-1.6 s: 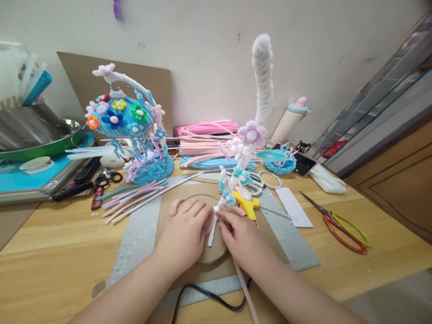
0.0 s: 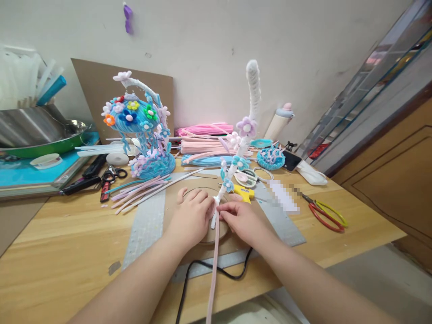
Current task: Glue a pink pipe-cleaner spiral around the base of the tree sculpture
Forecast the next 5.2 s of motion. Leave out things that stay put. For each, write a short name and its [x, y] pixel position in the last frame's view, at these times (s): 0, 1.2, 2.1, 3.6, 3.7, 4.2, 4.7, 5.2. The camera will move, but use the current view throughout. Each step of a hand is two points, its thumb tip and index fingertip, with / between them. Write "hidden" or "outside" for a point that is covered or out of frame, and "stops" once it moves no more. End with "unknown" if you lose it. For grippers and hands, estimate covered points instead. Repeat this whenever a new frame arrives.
white pipe-cleaner tree sculpture on round cardboard base: [237, 157] [239, 155] [242, 156] [246, 157] stops
pink pipe-cleaner spiral: [216, 216] [213, 212] [210, 210] [210, 208] [210, 208] [208, 208] [204, 206] [205, 209]
left hand: [210, 207]/[216, 206] [211, 209]/[217, 201] [212, 215]/[217, 200] [212, 215]/[216, 200] [212, 216]/[216, 200] [210, 215]/[214, 197] [192, 202]/[200, 193] [194, 204]/[206, 197]
right hand: [222, 211]/[213, 211] [219, 212]/[214, 213] [226, 214]/[216, 215] [226, 217]/[227, 226] [224, 218]/[226, 226] [216, 228]/[211, 207] [209, 233]/[205, 207] [208, 235]/[203, 206]

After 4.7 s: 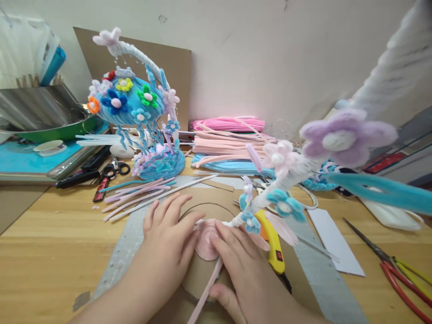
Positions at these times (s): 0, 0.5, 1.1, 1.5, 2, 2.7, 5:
white pipe-cleaner tree sculpture on round cardboard base: [288, 179] [289, 179] [287, 179] [285, 177] [289, 179] [278, 177] [180, 174]
pink pipe-cleaner spiral: [208, 240] [208, 243] [212, 243] [213, 242] [211, 240] [207, 256] [207, 256]
left hand: [192, 229]/[205, 216] [195, 232]/[213, 224] [194, 235]/[217, 224] [195, 233]/[216, 224] [194, 229]/[204, 214] [183, 212]/[180, 226] [150, 269]/[157, 258]
right hand: [207, 289]/[209, 238] [207, 286]/[207, 236] [224, 290]/[214, 255] [238, 275]/[222, 251] [240, 274]/[222, 251] [239, 299]/[241, 312] outside

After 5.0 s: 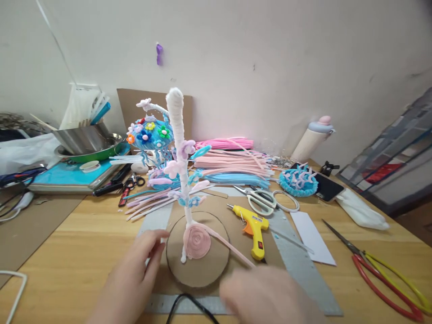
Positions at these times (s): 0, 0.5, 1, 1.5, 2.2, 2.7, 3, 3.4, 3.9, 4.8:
left hand: [163, 246]/[167, 242] [189, 230]/[197, 227] [189, 235]/[200, 229] [189, 236]/[199, 229] [170, 228]/[179, 231] [172, 237]/[189, 244] [171, 239]/[188, 243] [178, 242]/[188, 253] [177, 244]/[189, 252] [182, 237]/[196, 230]
right hand: [223, 303]/[211, 298] [214, 233]/[200, 232] [211, 238]/[197, 231] [209, 246]/[198, 230] stops

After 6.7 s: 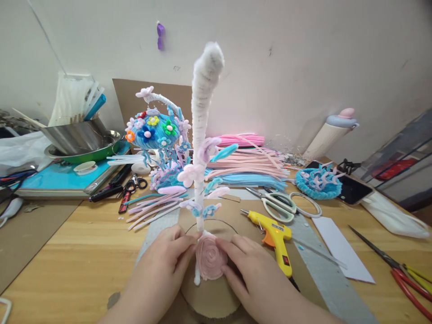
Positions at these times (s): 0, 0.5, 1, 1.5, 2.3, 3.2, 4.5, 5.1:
left hand: [197, 244]/[202, 249] [195, 256]/[198, 269] [194, 251]/[196, 265] [200, 259]/[201, 272] [177, 248]/[179, 255] [196, 240]/[197, 245] [190, 275]/[201, 282] [191, 284]/[205, 260]

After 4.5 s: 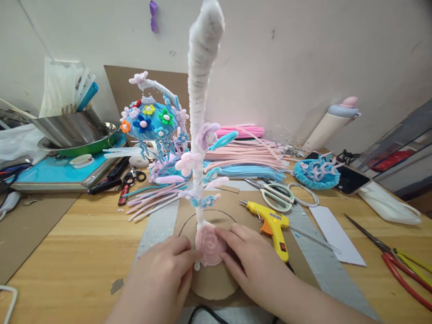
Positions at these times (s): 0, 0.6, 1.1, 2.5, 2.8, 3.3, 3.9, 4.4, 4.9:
pink pipe-cleaner spiral: [211, 245] [211, 246] [212, 250] [213, 250] [213, 250] [214, 251] [220, 250] [220, 252] [220, 240]
left hand: [189, 263]/[200, 269] [191, 271]/[204, 249] [181, 279]/[205, 251] [194, 260]/[212, 234] [195, 260]/[212, 233] [198, 255]/[213, 231] [211, 250]/[221, 233] [218, 257]/[228, 240] [232, 302]/[246, 257]
right hand: [224, 251]/[211, 233] [225, 250]/[212, 233] [226, 252]/[213, 235] [225, 251]/[212, 234] [225, 251]/[212, 234] [226, 252]/[215, 233] [232, 247]/[219, 245] [233, 239]/[225, 242] [243, 246]/[237, 254]

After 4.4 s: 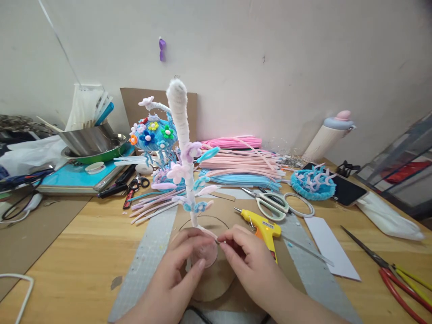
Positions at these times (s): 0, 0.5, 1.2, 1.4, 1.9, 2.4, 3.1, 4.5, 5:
pink pipe-cleaner spiral: [206, 251] [204, 238] [204, 238] [204, 238] [204, 238] [202, 247] [204, 247] [208, 252] [207, 250]
left hand: [205, 257]/[216, 242] [211, 294]/[229, 257] [183, 277]/[206, 239] [178, 271]/[207, 239] [176, 241]/[171, 243] [192, 255]/[198, 239] [190, 251]/[199, 231] [195, 248]/[208, 234] [192, 255]/[200, 233]
right hand: [221, 242]/[215, 245] [225, 246]/[222, 255] [244, 220]/[244, 239] [243, 220]/[247, 249] [238, 217]/[243, 215] [229, 243]/[220, 241] [220, 249]/[209, 248] [222, 254]/[212, 251] [223, 255]/[213, 253]

